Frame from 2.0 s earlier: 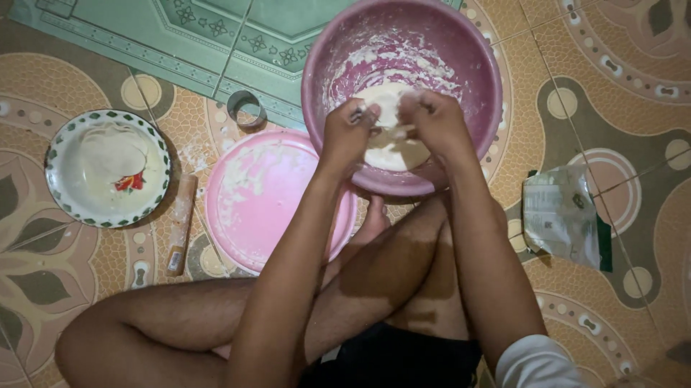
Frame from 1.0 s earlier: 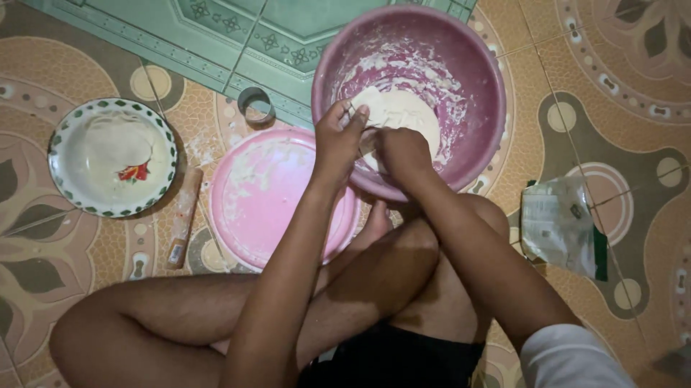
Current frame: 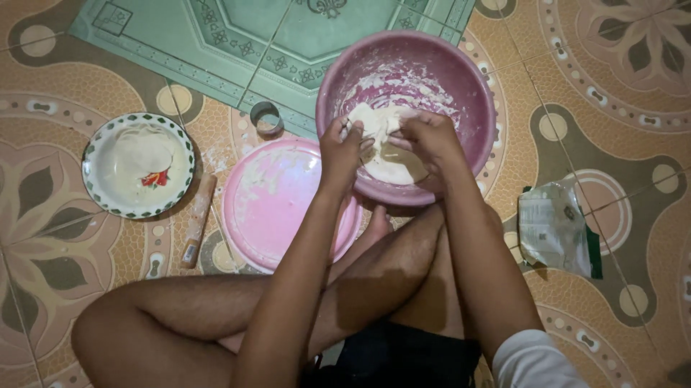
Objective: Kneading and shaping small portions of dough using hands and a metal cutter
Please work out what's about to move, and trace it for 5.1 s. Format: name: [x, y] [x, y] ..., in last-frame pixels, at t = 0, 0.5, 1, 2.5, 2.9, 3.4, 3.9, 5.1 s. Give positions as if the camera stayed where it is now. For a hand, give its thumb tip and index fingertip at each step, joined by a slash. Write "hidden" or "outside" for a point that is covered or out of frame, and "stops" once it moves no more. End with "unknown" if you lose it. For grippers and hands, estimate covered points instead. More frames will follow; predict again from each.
small dough ball: hidden hidden hidden [409, 133] [413, 148] [308, 205] [293, 252] [301, 236]
left hand: [358, 123]/[358, 116] [374, 125]/[373, 124] [369, 129]/[367, 121] [417, 138]/[398, 110] [387, 175]/[365, 133] [279, 226]/[266, 211] [276, 247]/[272, 234] [274, 252]/[268, 246]
right hand: [406, 122]/[404, 119] [385, 129]/[385, 119] [393, 135]/[393, 119] [440, 104]/[407, 111] [444, 103]/[421, 150] [314, 180]/[298, 197] [299, 204]/[295, 249] [299, 208]/[290, 220]

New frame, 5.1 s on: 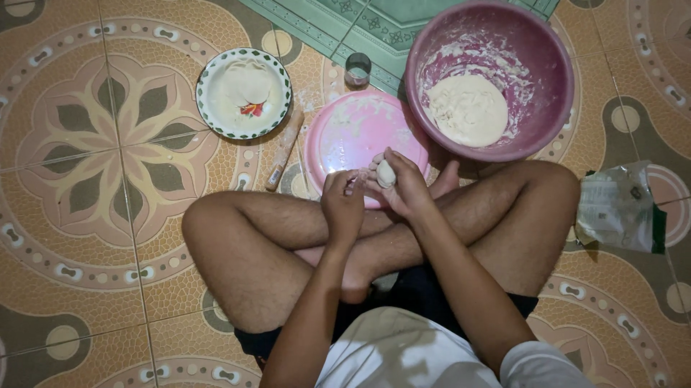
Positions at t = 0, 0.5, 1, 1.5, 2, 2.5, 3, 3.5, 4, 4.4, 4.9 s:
small dough ball: [385, 174] [395, 174] [395, 176] [372, 167] [352, 186] [359, 169] [352, 183] [347, 185] [354, 172] [356, 175] [364, 166]
metal ring cutter: [357, 70] [357, 70] [357, 70] [357, 70] [357, 70] [357, 70] [358, 84] [386, 131] [389, 123] [392, 124] [393, 113]
left hand: [365, 179]/[361, 172] [348, 180]/[346, 183] [355, 191]/[351, 190] [359, 175]/[363, 169] [340, 149]/[356, 178] [349, 153]/[359, 154] [351, 167]/[360, 174] [338, 154]/[345, 184] [350, 158]/[354, 156] [351, 158]/[357, 163] [373, 175]/[360, 157]
right hand: [389, 148]/[379, 158] [402, 143]/[389, 157] [411, 137]/[391, 161] [383, 154]/[373, 152] [355, 141]/[365, 120] [347, 77]/[370, 44] [348, 94]/[364, 61] [378, 141]/[390, 110] [384, 136]/[394, 116] [391, 142]/[394, 133] [377, 152]/[378, 145]

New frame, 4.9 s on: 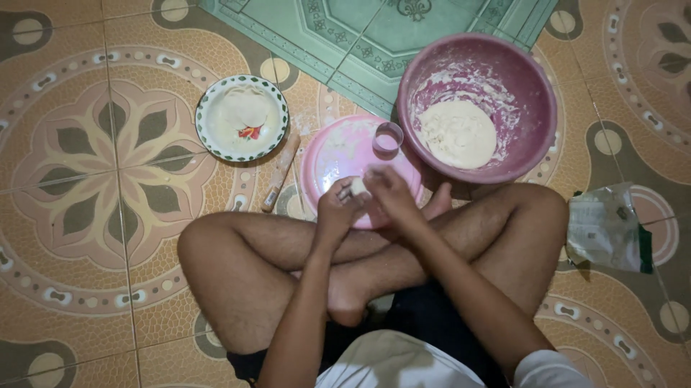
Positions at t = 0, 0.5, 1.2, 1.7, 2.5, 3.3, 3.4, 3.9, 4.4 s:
small dough ball: [358, 188] [386, 191] [397, 189] [378, 185] [383, 181] [397, 200] [396, 201] [391, 199] [383, 192]
left hand: [367, 196]/[354, 179] [359, 188]/[339, 168] [341, 183]/[337, 173] [338, 186]/[341, 175] [338, 184]/[343, 177] [340, 182]/[335, 173] [341, 182]/[337, 173] [354, 197]/[353, 189] [362, 202]/[362, 194]
right hand: [371, 174]/[372, 167] [392, 151]/[383, 192] [413, 147]/[397, 179] [385, 159]/[368, 171] [391, 152]/[372, 168] [402, 168]/[409, 173] [401, 168]/[403, 172] [399, 166]/[383, 176] [394, 165]/[378, 177]

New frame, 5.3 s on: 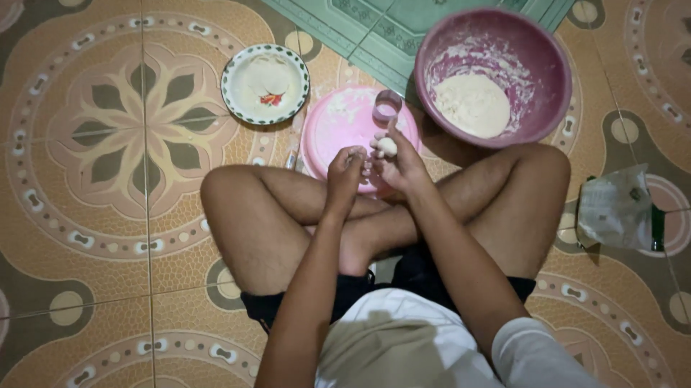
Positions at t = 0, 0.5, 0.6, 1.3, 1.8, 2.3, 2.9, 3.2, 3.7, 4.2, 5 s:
small dough ball: [387, 147] [391, 149] [385, 143] [383, 146] [400, 142] [380, 161] [393, 142] [390, 143] [385, 145] [387, 144] [386, 139]
left hand: [362, 153]/[364, 149] [360, 146]/[363, 143] [360, 144]/[361, 140] [351, 143]/[353, 138] [337, 136]/[341, 134] [338, 136]/[333, 133] [354, 145]/[349, 141] stops
right hand: [389, 125]/[382, 135] [411, 112]/[396, 141] [401, 117]/[389, 134] [401, 114]/[389, 136] [423, 109]/[407, 141] [382, 128]/[380, 140] [402, 110]/[389, 124] [410, 109]/[393, 138] [397, 115]/[385, 123] [409, 112]/[391, 132] [406, 112]/[392, 130]

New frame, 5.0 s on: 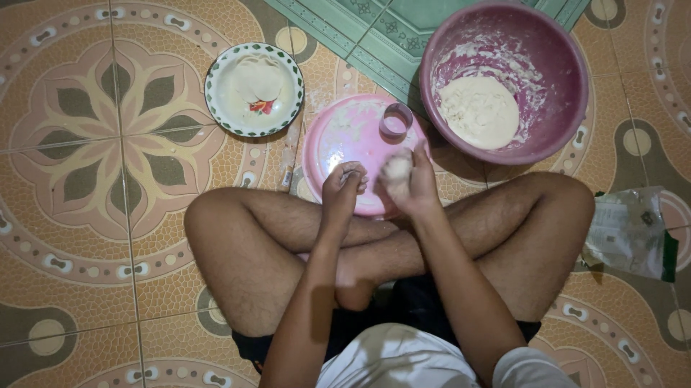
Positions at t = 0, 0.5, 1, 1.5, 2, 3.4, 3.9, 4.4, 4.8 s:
right hand: [421, 137]/[405, 158] [424, 137]/[415, 170] [401, 145]/[387, 151] [425, 136]/[416, 174] [406, 139]/[392, 149] [441, 136]/[415, 172] [422, 137]/[393, 138] [412, 137]/[389, 140] [438, 139]/[405, 167]

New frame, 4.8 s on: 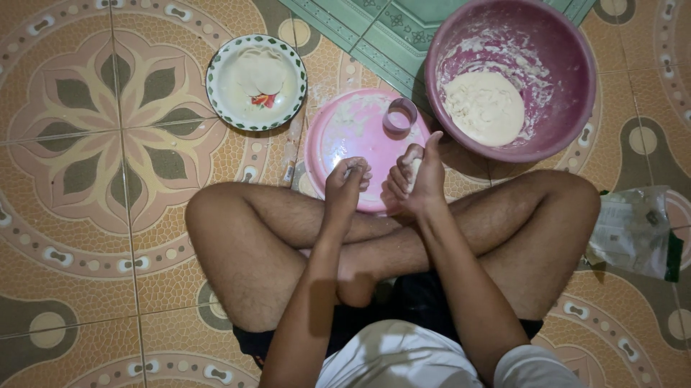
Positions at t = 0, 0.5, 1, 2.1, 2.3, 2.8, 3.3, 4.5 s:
small dough ball: [413, 171] [410, 164] [408, 165] [407, 157] [413, 170] [395, 170] [393, 170] [418, 146]
right hand: [444, 134]/[410, 162] [445, 129]/[409, 143] [434, 131]/[412, 154] [420, 132]/[401, 131] [446, 131]/[413, 146] [394, 138]/[399, 125] [396, 137]/[399, 130] [400, 135]/[413, 117]

